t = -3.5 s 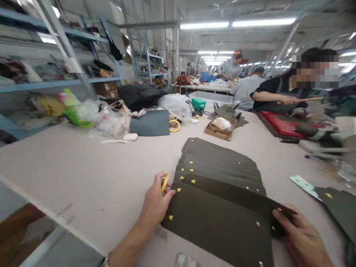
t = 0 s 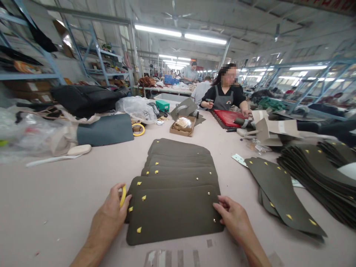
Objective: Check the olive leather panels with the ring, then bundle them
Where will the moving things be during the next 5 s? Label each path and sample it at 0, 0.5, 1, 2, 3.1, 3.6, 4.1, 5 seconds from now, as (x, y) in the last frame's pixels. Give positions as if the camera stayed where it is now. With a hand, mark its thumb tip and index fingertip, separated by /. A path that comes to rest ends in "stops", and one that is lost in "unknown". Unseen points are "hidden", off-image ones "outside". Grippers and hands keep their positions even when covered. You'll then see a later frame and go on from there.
yellow tape roll: (122, 196) (132, 200) (135, 197) (137, 196) hidden (188, 233) (186, 215) (185, 214)
olive leather panel: (175, 214) (182, 216) (193, 215) (180, 217) (176, 211) stops
left hand: (128, 194)/(124, 187) (138, 199)/(137, 189) (137, 200)/(137, 188) (136, 202)/(139, 195) unknown
right hand: (215, 202)/(214, 199) (220, 200)/(220, 205) (232, 207)/(232, 209) (224, 211)/(225, 202) unknown

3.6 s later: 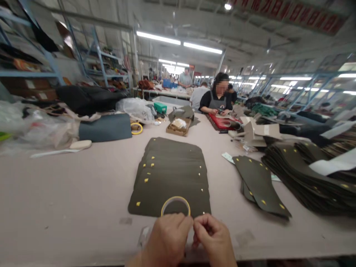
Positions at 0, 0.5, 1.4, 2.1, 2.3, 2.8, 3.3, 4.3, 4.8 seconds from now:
yellow tape roll: (176, 211) (176, 203) (176, 203) (179, 206) (178, 210) (179, 212) (180, 205) (180, 206) (174, 209)
olive leather panel: (170, 198) (170, 198) (170, 198) (165, 211) (166, 211) (166, 211) (166, 211) (166, 211) (161, 219)
left hand: (192, 235)/(188, 243) (187, 217)/(187, 219) (187, 217)/(187, 220) (188, 220)/(193, 207) (188, 223)/(192, 204) (190, 222)/(191, 229) (192, 220)/(191, 223) (188, 220)/(190, 224) (183, 219)/(188, 203)
right hand: (193, 223)/(193, 235) (208, 213)/(209, 220) (210, 222)/(203, 221) (202, 221)/(198, 220) (198, 221)/(192, 215) (200, 223)/(195, 227) (203, 201)/(204, 207) (202, 202)/(200, 207) (197, 216)/(192, 214)

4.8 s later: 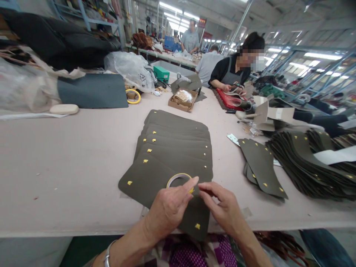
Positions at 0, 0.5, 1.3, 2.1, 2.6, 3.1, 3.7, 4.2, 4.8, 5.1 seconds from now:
yellow tape roll: (180, 186) (182, 190) (179, 183) (178, 184) (181, 181) (184, 183) (186, 181) (189, 169) (187, 169) (186, 170)
left hand: (190, 196)/(197, 182) (192, 201)/(195, 203) (192, 200)/(189, 201) (190, 203)/(188, 204) (192, 197)/(191, 198) (194, 194)/(201, 180) (195, 190)/(197, 192) (200, 181)/(199, 184) (197, 183)/(196, 184) (194, 183)/(196, 185)
right hand: (203, 194)/(198, 191) (203, 201)/(198, 205) (209, 185)/(210, 192) (211, 189)/(207, 189) (206, 185)/(203, 189) (208, 189)/(201, 183) (206, 192)/(200, 195) (210, 168)/(208, 171) (207, 167)/(206, 164) (210, 172)/(206, 171)

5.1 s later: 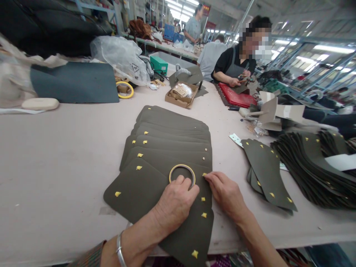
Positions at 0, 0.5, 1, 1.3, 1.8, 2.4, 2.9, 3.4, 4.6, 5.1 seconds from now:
yellow tape roll: (182, 177) (178, 181) (186, 185) (186, 184) (187, 182) (180, 175) (178, 178) (180, 178) (188, 173) (184, 170)
olive leather panel: (160, 210) (158, 219) (159, 220) (159, 220) (159, 220) (159, 220) (159, 220) (159, 220) (161, 228) (159, 225)
olive leather panel: (166, 174) (165, 177) (165, 180) (165, 180) (165, 180) (165, 180) (165, 180) (165, 180) (163, 188) (162, 188)
left hand: (191, 194)/(192, 197) (192, 191)/(192, 193) (198, 195)/(206, 178) (196, 197)/(201, 190) (198, 194)/(198, 200) (190, 189)/(190, 193) (189, 192)/(189, 195) (195, 189)/(192, 191) (199, 186)/(197, 194) (194, 185)/(193, 187)
right hand: (210, 181)/(205, 179) (204, 179)/(203, 183) (208, 197)/(202, 192) (207, 198)/(201, 199) (207, 185)/(206, 190) (205, 180)/(203, 184) (209, 185)/(204, 185) (206, 184)/(205, 191) (205, 185)/(203, 190) (208, 169)/(207, 173)

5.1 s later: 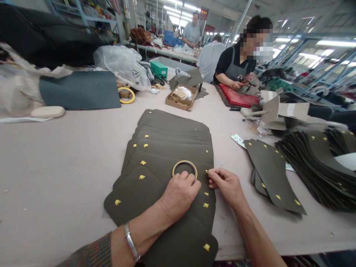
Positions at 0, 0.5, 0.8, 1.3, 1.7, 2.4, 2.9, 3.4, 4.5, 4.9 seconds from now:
yellow tape roll: (185, 172) (182, 174) (180, 176) (182, 171) (187, 179) (192, 177) (187, 168) (183, 167) (190, 175) (188, 174)
olive leather panel: (169, 165) (169, 165) (169, 165) (166, 170) stops
left hand: (196, 187)/(194, 189) (194, 186)/(193, 189) (193, 185)/(193, 187) (193, 181)/(197, 181) (199, 190)/(205, 176) (202, 190)/(201, 196) (197, 185)/(195, 187) (193, 180)/(194, 181) (200, 184)/(205, 171) (199, 183)/(199, 187)
right hand: (209, 171)/(208, 175) (208, 171)/(209, 165) (208, 175)/(205, 175) (208, 187)/(205, 188) (206, 189)/(200, 187) (210, 181)/(210, 184) (210, 174)/(209, 178) (214, 176)/(211, 177) (209, 186)/(203, 185) (208, 185)/(204, 188)

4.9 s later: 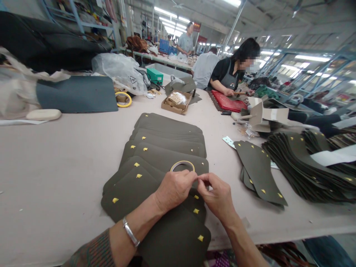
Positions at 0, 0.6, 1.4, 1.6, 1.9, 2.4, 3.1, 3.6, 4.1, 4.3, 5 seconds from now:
yellow tape roll: (182, 171) (180, 166) (179, 166) (179, 165) (175, 165) (172, 167) (176, 169) (174, 166) stops
olive leather panel: (156, 192) (156, 192) (156, 192) (156, 192) (156, 192) (156, 192) (153, 200) stops
olive leather panel: (162, 173) (162, 173) (162, 173) (162, 173) (162, 173) (162, 173) (155, 180) stops
left hand: (193, 179)/(193, 183) (190, 179)/(188, 181) (189, 178)/(188, 180) (188, 178)/(188, 179) (185, 175)/(185, 178) (183, 175)/(183, 177) (186, 177)/(192, 163) (184, 173)/(185, 176) (184, 176)/(183, 179) stops
right hand: (201, 181)/(198, 184) (203, 164)/(204, 168) (204, 167)/(200, 168) (202, 165)/(200, 166) (202, 165)/(202, 171) (204, 165)/(202, 162) (195, 176)/(189, 173) (192, 173)/(189, 175) (194, 169)/(193, 171) (193, 169)/(191, 172) (193, 170)/(190, 171)

